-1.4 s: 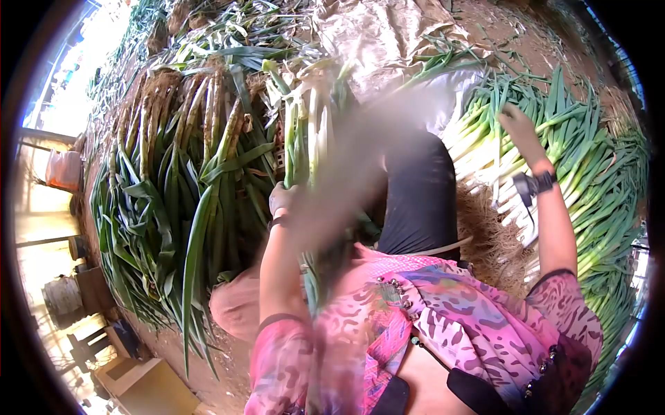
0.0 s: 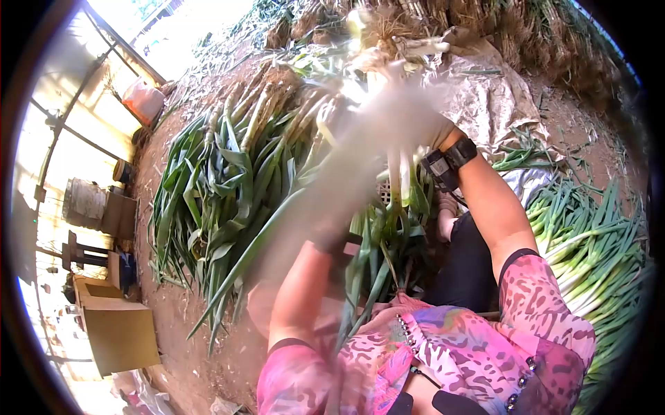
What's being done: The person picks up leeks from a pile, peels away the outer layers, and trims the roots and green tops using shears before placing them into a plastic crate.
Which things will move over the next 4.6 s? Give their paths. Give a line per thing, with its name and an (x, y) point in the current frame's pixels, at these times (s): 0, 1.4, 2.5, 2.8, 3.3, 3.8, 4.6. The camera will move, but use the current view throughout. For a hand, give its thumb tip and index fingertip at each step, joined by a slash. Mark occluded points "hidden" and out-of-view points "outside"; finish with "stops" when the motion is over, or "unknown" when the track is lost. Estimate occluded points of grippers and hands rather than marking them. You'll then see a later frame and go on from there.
bunch of white-stalked leeks: (395, 176) (376, 199) (376, 202) (369, 197) (348, 203) (304, 191) (299, 236)
loose outer leek skins: hidden hidden hidden (406, 56) (441, 67) (403, 218) (414, 48)
left hand: (367, 166)/(372, 172) (385, 208)/(376, 203) (388, 210)/(376, 199) (383, 208)/(378, 203) (363, 214)/(360, 211) (322, 198)/(319, 189) (311, 223)/(309, 212)
right hand: (380, 105)/(372, 109) (377, 124)/(374, 107) (393, 126)/(405, 109) (417, 79)/(418, 80) (439, 76)/(442, 74) (410, 246)/(409, 251) (399, 27)/(391, 36)

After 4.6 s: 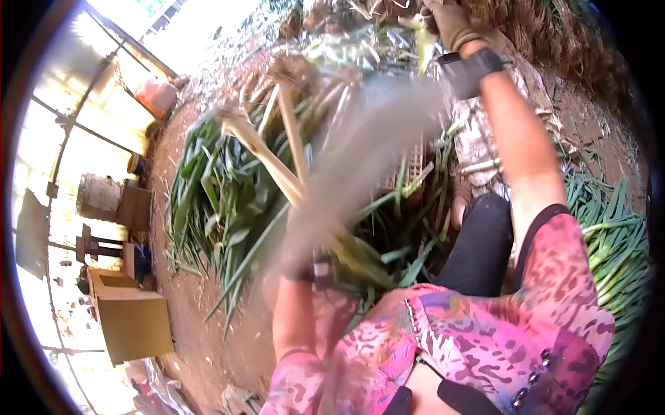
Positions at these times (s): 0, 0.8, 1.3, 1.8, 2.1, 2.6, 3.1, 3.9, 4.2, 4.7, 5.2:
bunch of white-stalked leeks: (317, 213) (333, 184) (329, 186) (298, 215) (285, 198) (332, 193) (364, 219) (488, 102) (577, 128) hidden (585, 359)
left hand: (328, 203)/(326, 193) (335, 160)/(332, 159) (313, 164)/(320, 147) (268, 190)/(276, 179) (263, 184)/(270, 171) (341, 184)/(338, 165) (378, 213)/(378, 197) (336, 270)/(339, 228) (509, 413)/(532, 400) (577, 353)/(578, 350) (577, 352)/(576, 350)
right hand: (409, 16)/(402, 25) (349, 196)/(348, 192) (372, 190)/(369, 184) (393, 188)/(396, 187) (390, 165)/(388, 163) (275, 135)/(301, 128) (349, 53)/(341, 44) (549, 41)/(540, 25) unknown

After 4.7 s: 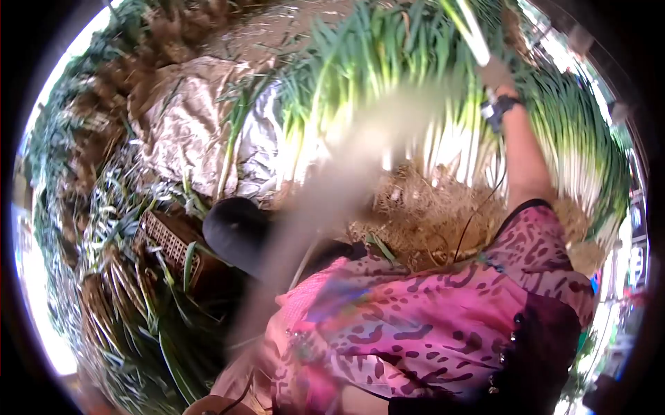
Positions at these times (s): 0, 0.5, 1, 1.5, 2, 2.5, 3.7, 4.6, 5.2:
bunch of white-stalked leeks: (468, 29) (458, 121) (450, 106) hidden hidden hidden hidden hidden hidden
dry leaf strip: hidden hidden (410, 24) (395, 14) outside hidden hidden hidden hidden
left hand: (389, 166)/(392, 161) (406, 154)/(406, 153) (390, 138)/(391, 138) (231, 183)/(237, 181) (173, 273)/(179, 269) (264, 287)/(264, 283) (171, 330)/(154, 330) (221, 290)/(228, 292) (172, 327)/(164, 328)
right hand: (475, 64)/(486, 58) (441, 125)/(450, 119) (434, 101)/(453, 99) (401, 29)/(408, 33) outside unknown

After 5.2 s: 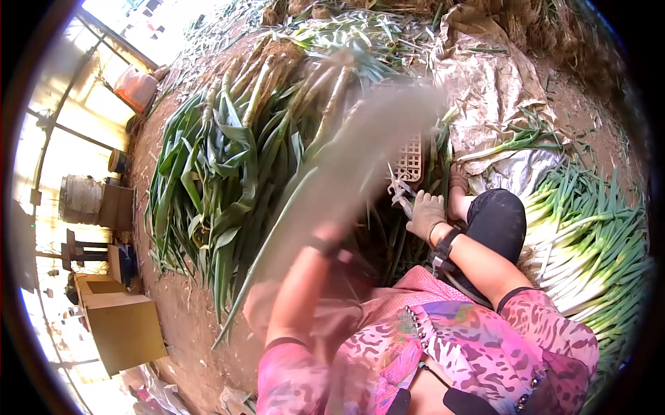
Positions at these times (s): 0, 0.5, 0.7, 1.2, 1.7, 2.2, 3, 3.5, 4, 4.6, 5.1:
metal air gun with hose: (403, 197) (407, 190) (407, 196) (421, 211) (423, 213) (420, 188) (415, 182) (414, 219) (417, 198) (419, 215) (412, 187)
leek with long leaves: (332, 145) (363, 145) (372, 148) (384, 154) (387, 156) (387, 150) (388, 150) (392, 151) stops
left hand: (363, 197)/(351, 185) (370, 188)/(360, 188) (391, 203)/(377, 201) (403, 199)/(389, 193) (401, 194)/(402, 192) (398, 199)/(399, 195) (398, 180)/(402, 181) (386, 200)/(369, 193) (393, 191)/(393, 194) (396, 194)/(393, 193) (393, 196)/(395, 198)
right hand: (409, 225)/(423, 191) (401, 203)/(406, 200) (402, 208)/(406, 205) (425, 235)/(432, 225) (432, 241)/(438, 228) (414, 198)/(420, 189) (415, 184)/(423, 184) (411, 232)/(421, 225) (414, 206)/(424, 198) (424, 238)/(433, 231) (402, 190)/(409, 183)

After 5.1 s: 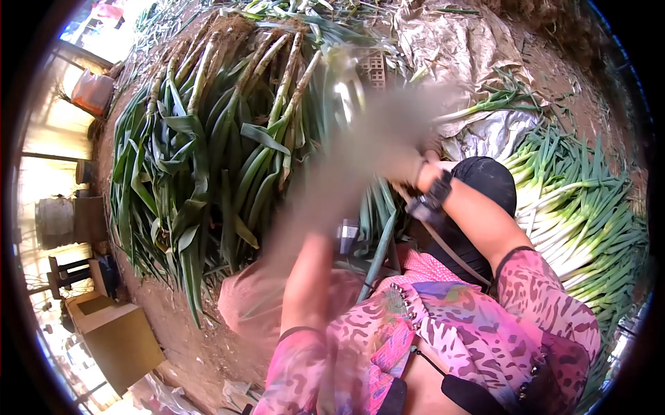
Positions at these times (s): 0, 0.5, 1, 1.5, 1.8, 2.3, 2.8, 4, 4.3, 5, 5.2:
metal air gun with hose: (380, 158) (379, 148) (381, 147) (387, 166) (378, 158) (376, 161) (381, 153) (375, 140) (370, 146) (394, 139) (392, 134)
leek with long leaves: (353, 124) (351, 116) (351, 115) (357, 113) (360, 104) (362, 101) hidden hidden hidden hidden hidden
leek with roots: (289, 110) (289, 110) (289, 110) (289, 110) (289, 110) (286, 118) (336, 122) (346, 132) (356, 148) (381, 152) (381, 149)
left hand: (360, 169)/(363, 171) (352, 171)/(360, 164) (353, 167)/(358, 158) (366, 161)/(368, 150) (377, 164)/(376, 155) (293, 161)/(270, 149) (347, 165)/(330, 161) (356, 179)/(360, 178) (368, 181)/(367, 175) (384, 183)/(386, 181) (386, 178)/(386, 176)
right hand: (370, 162)/(377, 154) (360, 143)/(361, 137) (362, 138)/(368, 131) (386, 179)/(398, 167) (376, 171)/(386, 159) (377, 174)/(387, 166) (380, 161)/(391, 157) (350, 135)/(361, 131) (364, 153)/(370, 145) (379, 134)/(380, 128) (373, 125)/(377, 120)

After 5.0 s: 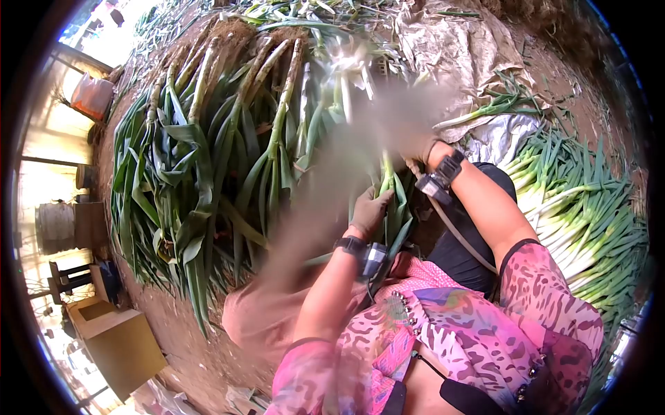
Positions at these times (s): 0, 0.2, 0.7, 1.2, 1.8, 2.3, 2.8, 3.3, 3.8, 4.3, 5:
metal air gun with hose: (400, 147) (398, 142) (379, 153) (374, 156) (380, 180) (379, 152) (382, 145) (383, 143) (367, 149) (367, 147) (372, 154)
leek with roots: (277, 129) (277, 129) (277, 129) (315, 123) (330, 129) (348, 140) (368, 164) (374, 165) hidden hidden hidden
leek with roots: hidden hidden hidden (244, 87) (244, 87) (244, 87) (244, 87) (244, 87) (237, 103) (298, 98) (336, 111)
left hand: (391, 192)/(392, 190) (392, 188)/(392, 186) (358, 185)/(343, 177) (339, 160)/(325, 159) (350, 165)/(348, 168) (369, 179)/(367, 179) (381, 186)/(379, 184) (389, 185)/(386, 184) (240, 130)/(230, 124) (325, 162)/(320, 155) (353, 169)/(351, 163)
right hand: (384, 143)/(386, 136) (378, 134)/(382, 128) (371, 160)/(379, 153) (369, 164)/(381, 159) (378, 196)/(388, 182) (354, 139)/(361, 130) (354, 135)/(362, 127) (356, 135)/(362, 128) (371, 164)/(381, 158) (365, 163)/(377, 158) (368, 163)/(382, 163)

